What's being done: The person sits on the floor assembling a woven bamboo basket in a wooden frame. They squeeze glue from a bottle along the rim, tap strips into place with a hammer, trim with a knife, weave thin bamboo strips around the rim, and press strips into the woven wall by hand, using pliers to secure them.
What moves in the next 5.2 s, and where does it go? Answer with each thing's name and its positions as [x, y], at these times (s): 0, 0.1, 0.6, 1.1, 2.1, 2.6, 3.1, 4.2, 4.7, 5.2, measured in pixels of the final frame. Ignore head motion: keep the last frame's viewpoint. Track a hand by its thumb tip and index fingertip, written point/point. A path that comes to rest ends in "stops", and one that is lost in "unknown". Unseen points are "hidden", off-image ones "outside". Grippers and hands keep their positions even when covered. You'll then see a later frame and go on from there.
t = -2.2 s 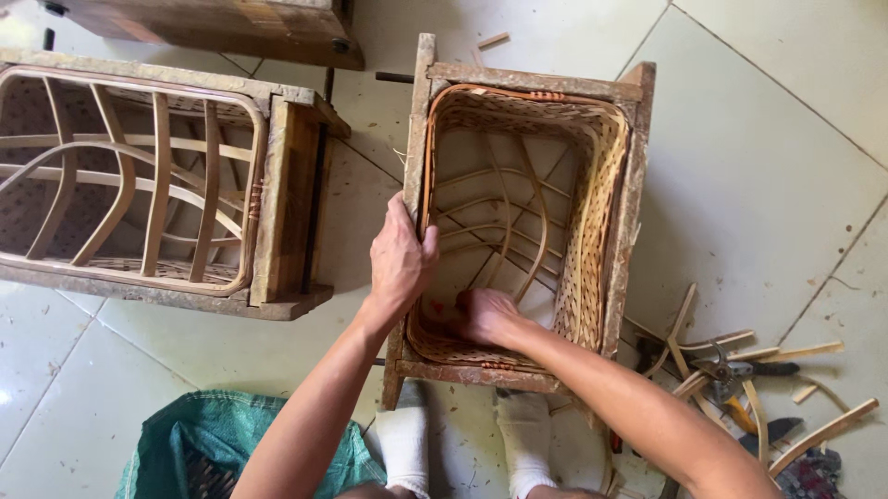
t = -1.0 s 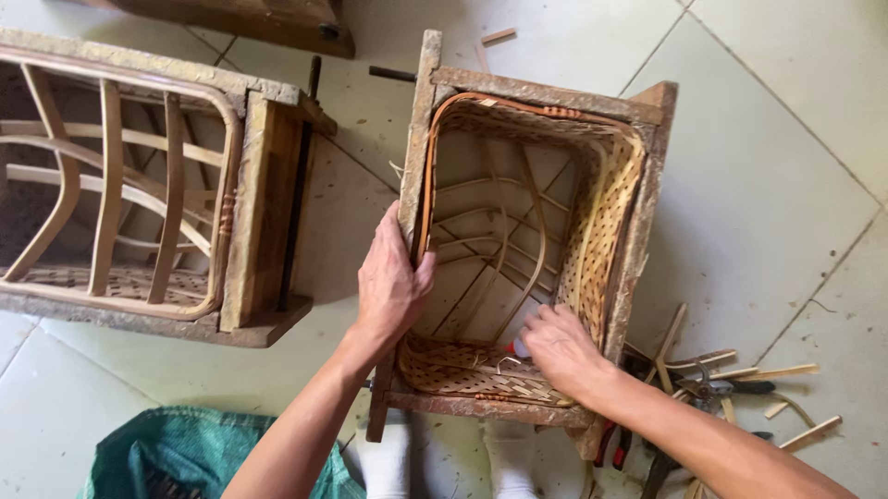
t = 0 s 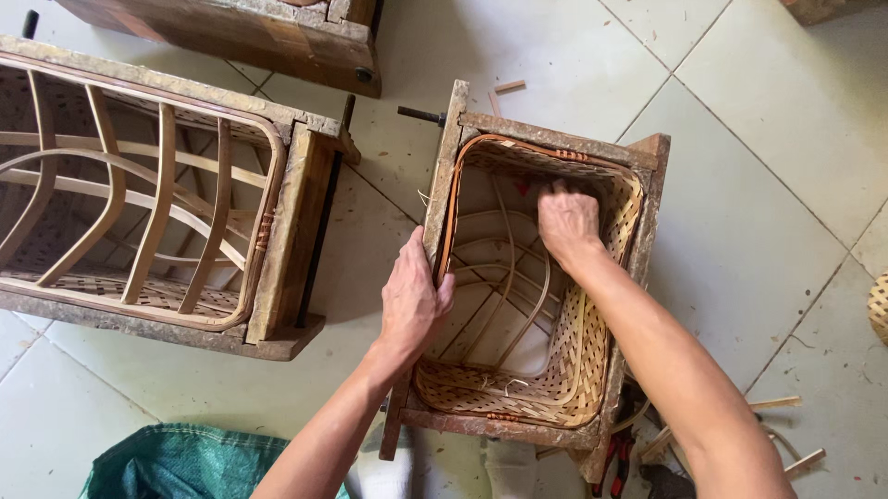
woven basket in wooden frame: [530, 280] [530, 281] [526, 282] [508, 287] [490, 273] [498, 284] [516, 283] [524, 274] [525, 272] [527, 264]
white glue bottle with red tip: [538, 189] [539, 188] [571, 190] [595, 271] [733, 363] stops
knife with long wooden handle: hidden hidden hidden hidden [732, 489] outside outside [636, 447] [642, 469] [714, 465]
left hand: [449, 275]/[417, 227] [449, 275]/[418, 227] [450, 276]/[416, 228] [442, 274]/[412, 221] [474, 435]/[473, 385] [490, 431]/[493, 398] [510, 432]/[524, 386] [547, 426]/[583, 396] [548, 427]/[582, 396] [580, 415]/[568, 403]
right hand: [564, 206]/[561, 221] [560, 204]/[558, 219] [589, 210]/[584, 225] [590, 290]/[612, 274] [679, 480]/[682, 471] outside outside [640, 465]/[637, 438] [643, 494]/[636, 441] [683, 449]/[697, 413]

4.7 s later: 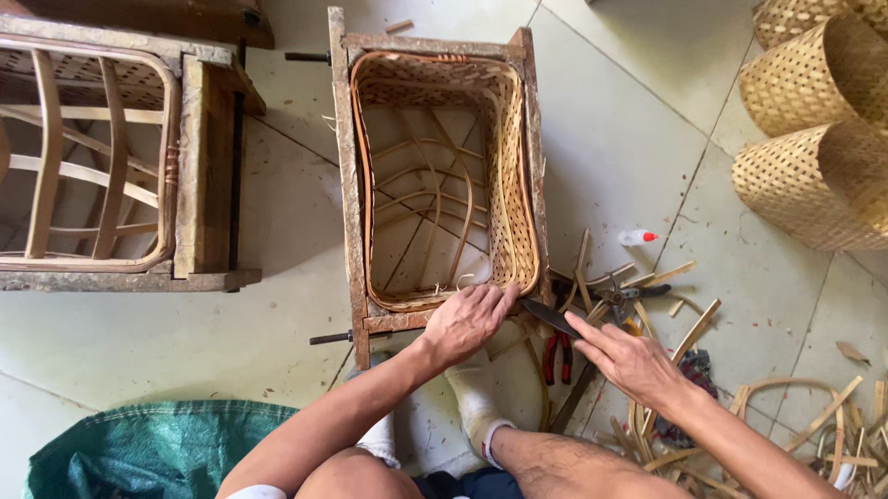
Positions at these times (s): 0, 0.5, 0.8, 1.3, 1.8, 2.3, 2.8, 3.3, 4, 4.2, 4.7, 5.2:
knife with long wooden handle: [576, 331] [629, 307] [562, 299] [572, 298] [481, 336] [477, 351] [498, 306] [463, 160] [447, 129] [435, 145] [333, 115] [518, 41]
left hand: [491, 315]/[513, 278] [516, 298]/[505, 294] [518, 290]/[502, 293] [491, 296]/[501, 275] [382, 282]/[354, 249] [400, 283]/[357, 243] [400, 282]/[354, 243] [408, 272]/[345, 238] [406, 263]/[349, 234] [405, 263]/[350, 234] [400, 270]/[350, 234] [389, 158]/[331, 121]
right hand: [580, 350]/[566, 309] [600, 296]/[608, 272] [529, 257]/[532, 237] [572, 246]/[562, 241] [460, 351]/[440, 311] [442, 346]/[438, 314] [470, 327]/[453, 288] [427, 210]/[418, 194] [410, 194]/[409, 180] [413, 203]/[408, 189] [364, 183]/[376, 180] [461, 47]/[448, 34]

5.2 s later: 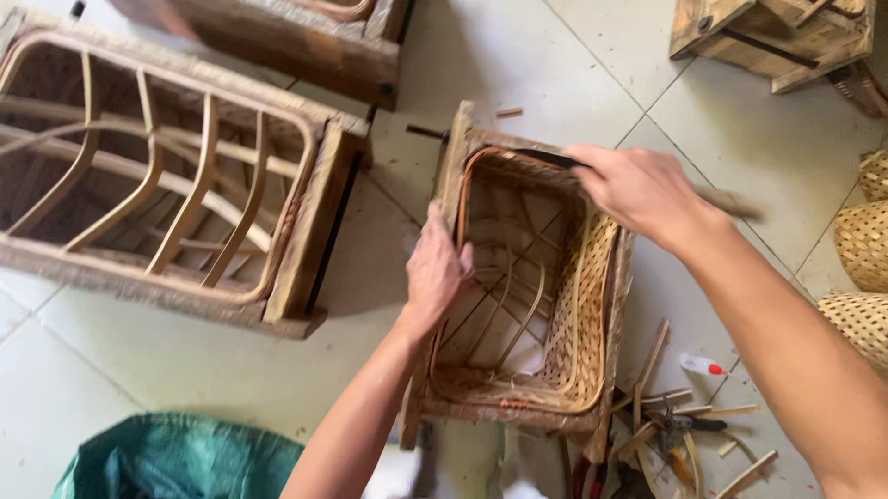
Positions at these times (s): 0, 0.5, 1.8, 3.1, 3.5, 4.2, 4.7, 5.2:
knife with long wooden handle: [638, 179] [613, 115] [592, 84] [708, 180] [725, 143] [690, 317] [679, 318] [705, 324]
left hand: [474, 242]/[429, 197] [464, 248]/[422, 205] [458, 263]/[421, 213] [573, 198]/[543, 167] [577, 195]/[544, 165] [602, 209]/[600, 162] [605, 285]/[590, 262] [626, 305]/[579, 259]
right hand: [579, 172]/[568, 154] [540, 128]/[538, 142] [531, 125]/[530, 128] [653, 184]/[647, 191] [644, 177]/[653, 182] [659, 264]/[660, 276] [634, 269]/[650, 289] [662, 272]/[665, 288]

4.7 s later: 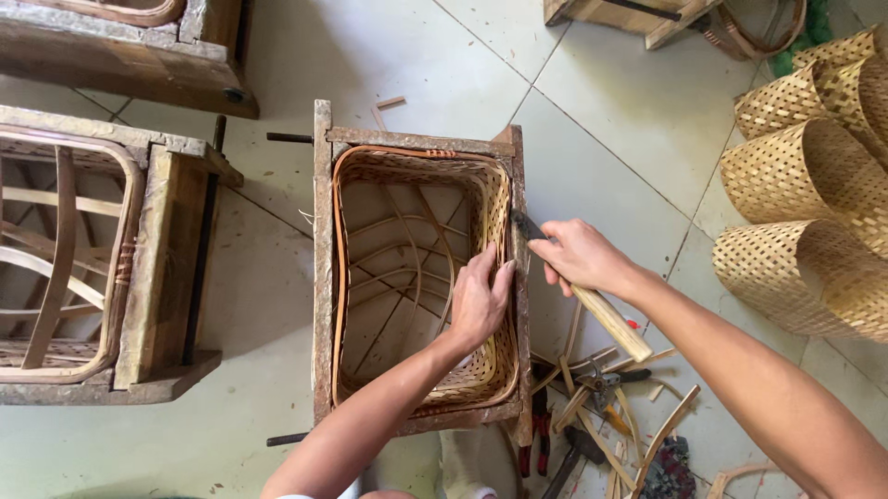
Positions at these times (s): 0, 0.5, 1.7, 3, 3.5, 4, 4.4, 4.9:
knife with long wooden handle: [579, 284] [600, 286] [578, 259] hidden hidden hidden hidden hidden
long thin bamboo strip: hidden hidden hidden hidden hidden outside [257, 433] [444, 409]
left hand: [509, 265]/[495, 244] [533, 280]/[484, 243] [538, 285]/[481, 241] outside outside outside [307, 495]/outside outside
right hand: [532, 245]/[550, 261] [555, 244]/[561, 259] [540, 224]/[537, 219] unknown

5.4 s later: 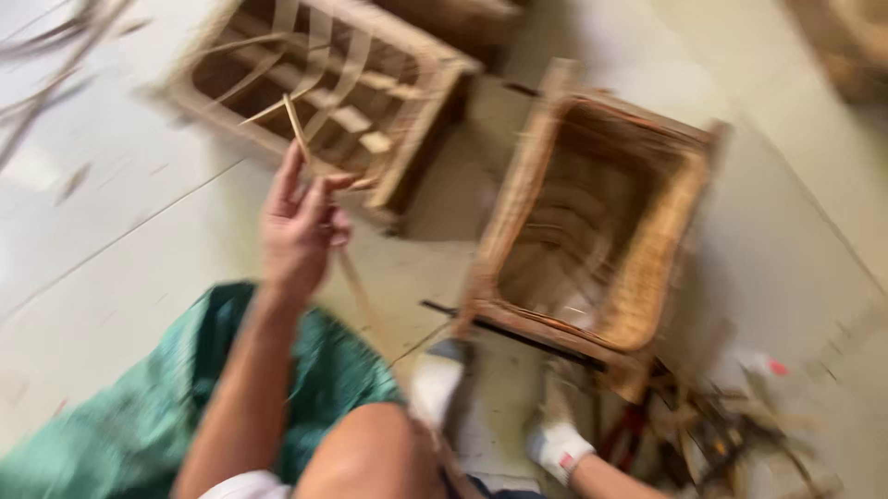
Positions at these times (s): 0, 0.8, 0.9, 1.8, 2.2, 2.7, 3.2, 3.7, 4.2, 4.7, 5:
long thin bamboo strip: [375, 326] [429, 455] [439, 463] [552, 343] [546, 347] [541, 352] [537, 347] [538, 348] [540, 352] [533, 357] [532, 359]
left hand: [325, 193]/[302, 152] [411, 299]/[415, 251] [419, 304]/[421, 267] [529, 202]/[546, 151] [512, 199]/[533, 148] [510, 332]/[470, 324] [566, 367]/[550, 362] [587, 383]/[587, 381] [663, 134]/[671, 128] [569, 169]/[584, 159] [578, 170]/[589, 163]

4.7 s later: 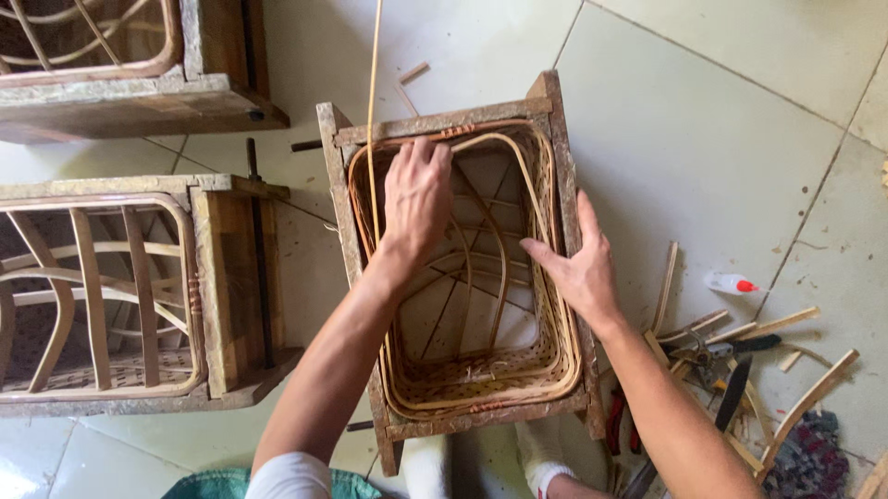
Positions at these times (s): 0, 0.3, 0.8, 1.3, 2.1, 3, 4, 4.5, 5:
long thin bamboo strip: [483, 406] [484, 405] [485, 399] [483, 407] [488, 399] [506, 388] [497, 391] stops
left hand: [424, 175]/[434, 156] [435, 169]/[443, 155] [446, 165]/[455, 144] [510, 143]/[466, 99] [515, 134]/[470, 102] [390, 194]/[353, 142] [374, 219]/[353, 160] [409, 200]/[343, 162] [381, 177]/[325, 142]
right hand: [524, 243]/[585, 189] [530, 242]/[583, 197] [537, 177]/[558, 162] [531, 155]/[561, 132] [536, 212]/[588, 160] [426, 397]/[435, 382] [387, 115]/[375, 83] [438, 153]/[450, 149] [416, 148]/[429, 147]

